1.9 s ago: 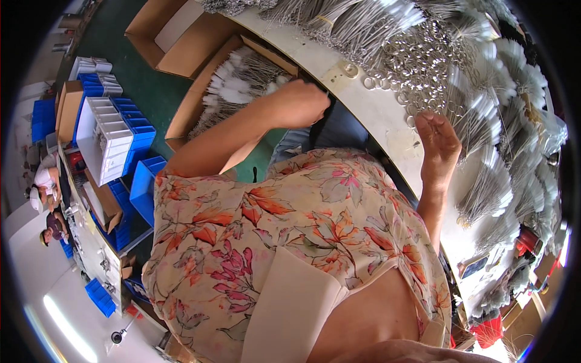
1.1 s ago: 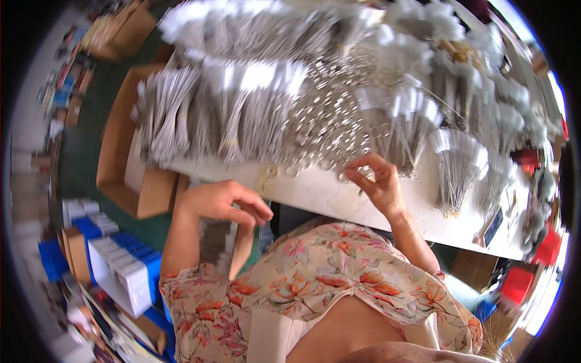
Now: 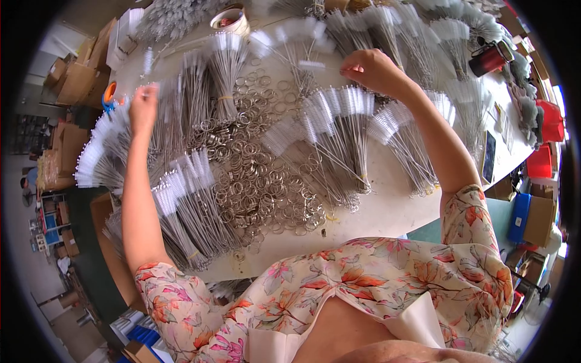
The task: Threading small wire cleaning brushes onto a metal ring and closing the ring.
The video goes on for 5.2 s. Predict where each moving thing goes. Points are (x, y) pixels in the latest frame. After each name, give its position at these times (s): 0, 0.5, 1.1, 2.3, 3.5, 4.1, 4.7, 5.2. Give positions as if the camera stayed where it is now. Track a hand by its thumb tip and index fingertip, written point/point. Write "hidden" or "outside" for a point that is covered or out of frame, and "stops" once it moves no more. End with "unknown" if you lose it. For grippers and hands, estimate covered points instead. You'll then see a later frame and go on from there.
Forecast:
first bunch of wire cleaning brushes: (327, 67) (357, 29) (361, 12) (284, 138) (278, 176) (333, 259) (368, 243) (391, 231)
left hand: (155, 87)/(153, 93) (175, 107)/(177, 112) (111, 99)/(117, 98) (265, 184)/(278, 171) (289, 205)/(296, 199) (324, 240)/(318, 229) (323, 283)/(318, 278) (296, 229)/(290, 227)
right hand: (349, 72)/(345, 67) (362, 43)/(364, 41) (370, 32)/(371, 33) (271, 170)/(274, 160) (316, 186)/(292, 173) (342, 189)/(328, 199) (326, 276)/(323, 276) (345, 233)/(344, 231)

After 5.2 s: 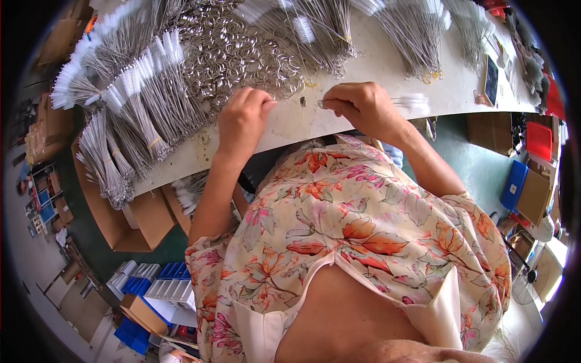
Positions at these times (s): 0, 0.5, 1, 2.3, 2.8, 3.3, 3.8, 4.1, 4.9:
first bunch of wire cleaning brushes: (392, 103) (343, 95) (357, 65) (280, 101) (281, 96) (333, 98) (290, 89) (287, 93) (284, 96)
metal ring: (271, 102) (260, 91) (265, 115) (243, 88) (248, 94) (261, 104) (256, 89) (248, 98) (250, 96)
left hand: (274, 103)/(268, 100) (240, 89)/(244, 82) (255, 118)/(255, 90) (236, 104)/(227, 76) (238, 105)/(232, 78) (204, 77)/(204, 64) (232, 101)/(242, 73) (238, 107)/(250, 88) (245, 102)/(247, 86)
right hand: (335, 104)/(333, 102) (280, 117)/(274, 111) (287, 129)/(279, 125) (259, 93)/(258, 101) (261, 103)/(259, 98) (274, 109)/(270, 104) (265, 98)/(259, 88) (263, 109)/(260, 98) (260, 109)/(257, 100)

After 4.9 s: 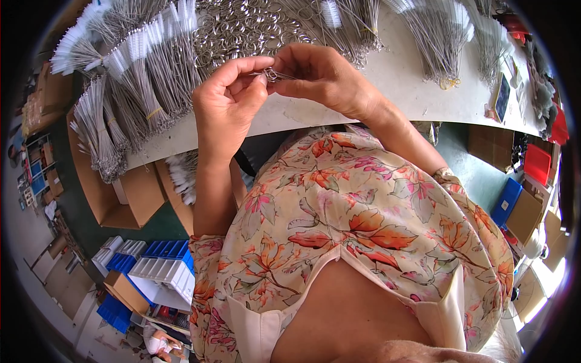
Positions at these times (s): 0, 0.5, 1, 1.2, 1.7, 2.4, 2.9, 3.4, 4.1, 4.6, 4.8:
first bunch of wire cleaning brushes: (300, 78) (319, 84) (306, 78) (321, 77) (335, 80) (342, 85) (345, 76) (335, 83) stops
metal ring: (263, 74) (265, 75) (267, 74) (264, 70) (264, 67) (280, 77) (280, 91) (281, 103) stops
second bunch of wire cleaning brushes: hidden hidden hidden hidden hidden hidden hidden hidden hidden (417, 2) outside
left hand: (263, 78)/(267, 60) (264, 75)/(267, 60) (267, 76)/(269, 60) (263, 73)/(264, 57) (260, 72)/(255, 57) (276, 88)/(256, 56) (183, 51)/(175, 53) (179, 54)/(176, 58) (119, 110)/(118, 117) (113, 115)/(115, 119) (107, 108)/(109, 115)
right hand: (278, 86)/(275, 77) (281, 82)/(282, 68) (282, 90)/(283, 72) (278, 86)/(280, 68) (285, 74)/(283, 67) (297, 71)/(289, 66) (294, 103)/(286, 99) (293, 8)/(299, 3) outside (423, 18)/(423, 16) (456, 4)/(454, 5)

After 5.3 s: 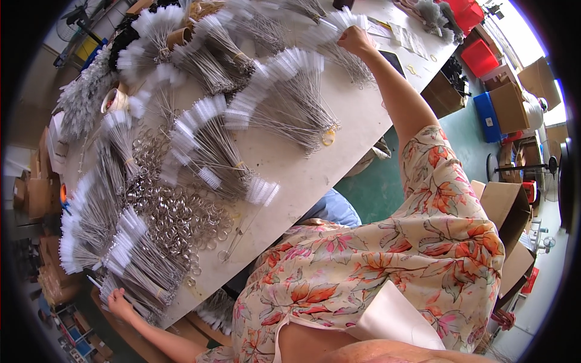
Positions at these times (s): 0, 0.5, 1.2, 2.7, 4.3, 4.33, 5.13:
first bunch of wire cleaning brushes: (248, 216) (248, 216) hidden (243, 215) (211, 258) (211, 258) (208, 268)
metal ring: (223, 257) (223, 257) hidden (220, 263) (182, 275) (182, 275) (174, 275)
second bunch of wire cleaning brushes: (338, 33) (279, 52) (238, 253) (260, 217) (217, 270) (217, 270) (202, 282)
left hand: (113, 292)/(116, 293) (107, 269)/(110, 257) (225, 225)/(214, 222) (214, 260)/(217, 262) (185, 281)/(169, 269) (184, 282)/(167, 269) (168, 282)/(150, 265)
right hand: (336, 41)/(337, 38) (291, 4)/(283, 16) (207, 184)/(198, 196) (239, 258)/(236, 256) (211, 276)/(211, 273) (210, 273)/(212, 272) (172, 269)/(184, 276)

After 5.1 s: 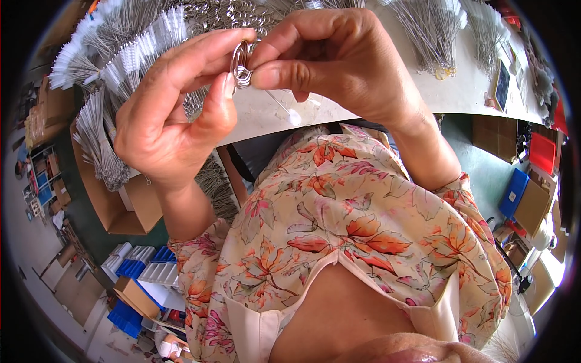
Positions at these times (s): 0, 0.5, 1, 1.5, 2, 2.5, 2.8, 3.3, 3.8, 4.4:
first bunch of wire cleaning brushes: (277, 93) (279, 82) (278, 87) (179, 139) (218, 222) (212, 160) hidden hidden hidden hidden
metal ring: (239, 58) (236, 45) (236, 52) (136, 74) hidden hidden hidden hidden hidden hidden
second bunch of wire cleaning brushes: (286, 93) (292, 81) (286, 86) (179, 139) (218, 222) (212, 160) hidden hidden hidden hidden
left hand: (211, 69)/(207, 23) (214, 37)/(232, 33) (221, 49)/(240, 40) (112, 78)/(136, 55) (211, 168)/(211, 169) (238, 165)/(232, 166) (234, 175)/(231, 175) (113, 15)/(118, 16) (151, 13)/(148, 19) outside
right hand: (264, 33)/(256, 69) (268, 57)/(263, 58) (264, 55)/(256, 53) (240, 79)/(236, 69) (277, 115)/(272, 110) (279, 110)/(276, 106) (280, 118)/(277, 114) (324, 47)/(316, 43) outside outside

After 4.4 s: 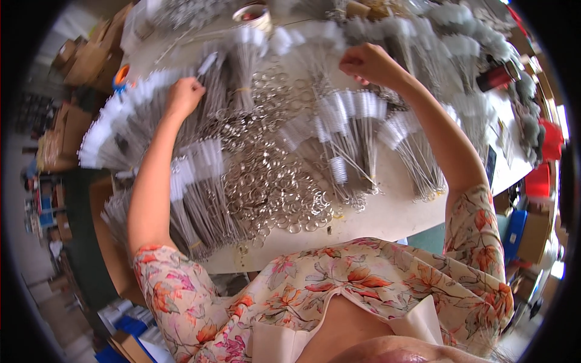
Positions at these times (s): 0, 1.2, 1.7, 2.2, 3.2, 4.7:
third bunch of wire cleaning brushes: (202, 73) (118, 145) (128, 197) (160, 234) (369, 259) (332, 260)
left hand: (203, 87)/(198, 88) (115, 151)/(125, 139) (130, 204)/(144, 191) (171, 249)/(185, 246) (377, 240)/(384, 240) (287, 246)/(294, 238)
right hand: (342, 67)/(346, 68) (433, 28)/(434, 33) (441, 14)/(435, 13) (378, 40)/(383, 32) (392, 205)/(384, 208) (309, 265)/(304, 259)

